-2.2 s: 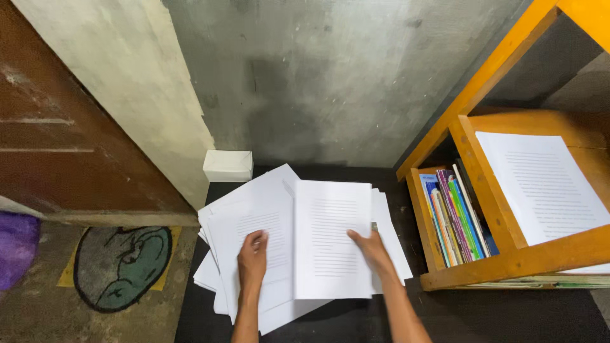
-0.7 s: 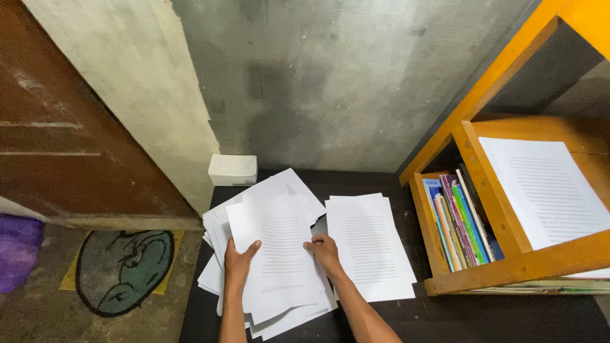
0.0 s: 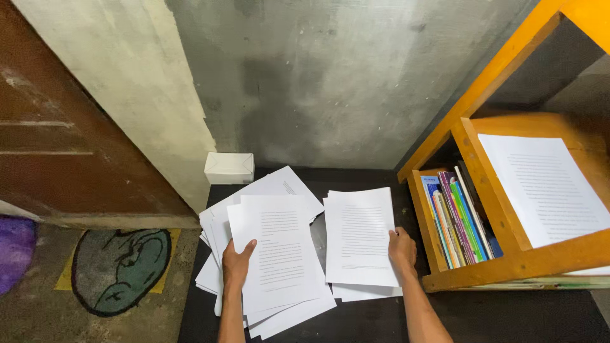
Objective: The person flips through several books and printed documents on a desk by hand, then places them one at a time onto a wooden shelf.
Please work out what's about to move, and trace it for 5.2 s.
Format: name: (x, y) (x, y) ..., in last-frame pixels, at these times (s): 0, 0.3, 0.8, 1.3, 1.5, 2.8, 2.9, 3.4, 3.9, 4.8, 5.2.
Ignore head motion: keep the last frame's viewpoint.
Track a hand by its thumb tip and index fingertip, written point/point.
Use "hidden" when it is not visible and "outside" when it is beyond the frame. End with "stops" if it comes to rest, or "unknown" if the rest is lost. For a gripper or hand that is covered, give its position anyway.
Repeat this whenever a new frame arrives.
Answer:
printed white sheet: (279, 250) (284, 248) (291, 249) (319, 244) (354, 244) hidden hidden hidden hidden hidden hidden
printed white sheet: hidden hidden hidden hidden (290, 255) (364, 243) (370, 241) (369, 244) (366, 243) hidden hidden
printed white sheet: hidden hidden hidden hidden hidden (308, 249) (307, 250) (289, 258) (291, 261) (329, 236) (367, 246)
printed white sheet: hidden hidden hidden hidden hidden hidden hidden hidden hidden (274, 262) (287, 257)
left hand: (255, 242)/(248, 236) (263, 240)/(255, 234) (280, 237)/(278, 224) (274, 236)/(280, 234) (272, 237)/(272, 237) (296, 228)/(296, 230) (285, 229)/(285, 230) (260, 236)/(261, 240) (264, 238)/(272, 239) (263, 237)/(263, 235) (255, 238)/(260, 239)
right hand: (392, 231)/(396, 231) (330, 232)/(344, 218) (309, 239)/(308, 243) (342, 232)/(345, 229) (372, 235)/(377, 231) (387, 234)/(382, 235) (395, 231)/(392, 234) (390, 231)/(405, 224) (308, 235)/(303, 236) (356, 227)/(355, 230) (390, 232)/(397, 237)

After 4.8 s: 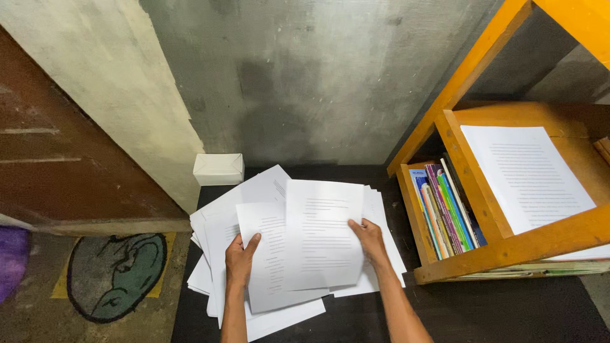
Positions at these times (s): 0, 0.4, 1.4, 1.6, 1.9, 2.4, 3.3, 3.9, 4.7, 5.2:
stack of printed white papers: (379, 248) (379, 248) (379, 248) (394, 230) (412, 210) (423, 213) (420, 216) (422, 217) (498, 151) (476, 168)
printed white sheet: (323, 233) (362, 243) hidden hidden hidden hidden hidden hidden hidden hidden
printed white sheet: (269, 259) (282, 254) (352, 244) (365, 239) hidden hidden hidden hidden hidden hidden
left hand: (258, 235)/(258, 234) (250, 236)/(256, 238) (321, 225)/(321, 230) (332, 220)/(325, 217) (358, 235)/(329, 221) (363, 236)/(336, 224) (363, 232)/(336, 219) (364, 232)/(343, 219) (352, 210)/(345, 203) (358, 209)/(347, 200)
right hand: (350, 223)/(349, 226) (384, 228)/(391, 233) (382, 230)/(385, 242) (392, 222)/(396, 226) (381, 229)/(402, 226) (380, 226)/(400, 223) (380, 229)/(409, 223) (381, 230)/(404, 226) (409, 207)/(414, 192) (401, 216)/(400, 210)

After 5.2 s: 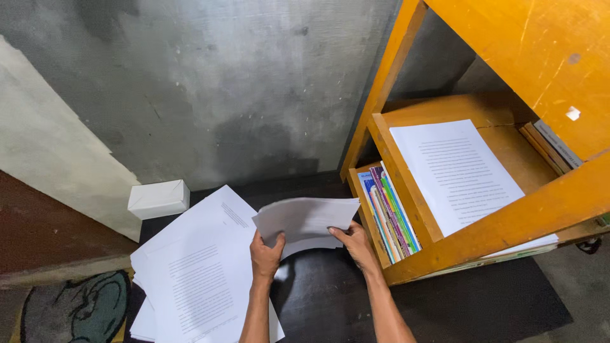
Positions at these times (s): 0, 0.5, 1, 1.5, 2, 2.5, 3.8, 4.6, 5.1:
stack of printed white papers: (307, 223) (303, 219) (307, 226) (307, 224) (308, 225) (299, 216) (277, 261) (331, 293) (354, 310)
left hand: (284, 233)/(274, 223) (281, 237)/(264, 221) (282, 238)/(266, 215) (279, 228)/(268, 214) (279, 238)/(271, 225) (280, 249)/(276, 243) (256, 323)/(256, 312) outside outside
right hand: (330, 231)/(331, 223) (328, 234)/(327, 226) (326, 237)/(328, 228) (326, 233)/(326, 224) (328, 237)/(328, 230) (326, 242)/(327, 240) (332, 303)/(325, 305) (381, 328)/(368, 319) outside/(387, 333)

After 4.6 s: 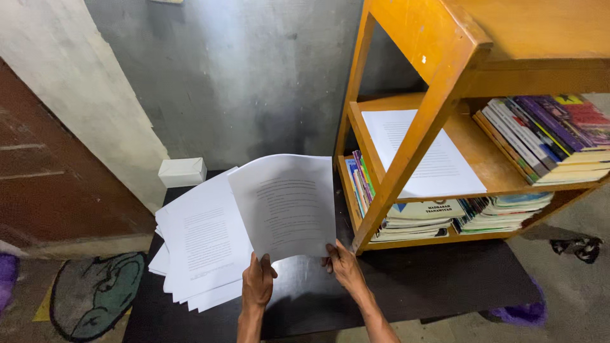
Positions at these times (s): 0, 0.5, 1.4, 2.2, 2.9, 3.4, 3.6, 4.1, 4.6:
stack of printed white papers: (286, 207) (301, 218) (353, 214) (427, 205) (447, 193) (452, 185) (451, 180) (468, 173) (465, 162)
left hand: (267, 257)/(269, 252) (278, 270)/(281, 271) (328, 263)/(324, 258) (402, 257)/(399, 259) (431, 242)/(423, 247) (439, 237)/(433, 236) (442, 237)/(438, 237) (444, 219)/(443, 222) (448, 215)/(443, 214)
right hand: (327, 247)/(321, 245) (343, 259)/(335, 256) (399, 251)/(390, 263) (471, 245)/(456, 250) (486, 235)/(472, 241) (491, 222)/(480, 232) (494, 222)/(480, 225) (528, 208)/(498, 213) (511, 208)/(495, 217)

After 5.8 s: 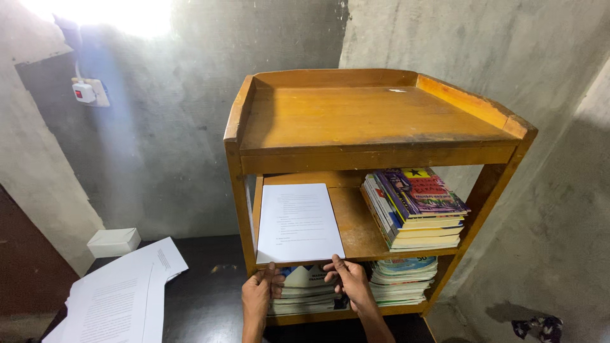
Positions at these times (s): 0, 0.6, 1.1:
left hand: (272, 264)/(279, 274) (252, 284)/(262, 289) (205, 303)/(216, 307)
right hand: (336, 255)/(327, 271) (301, 280)/(297, 295) (245, 303)/(241, 310)

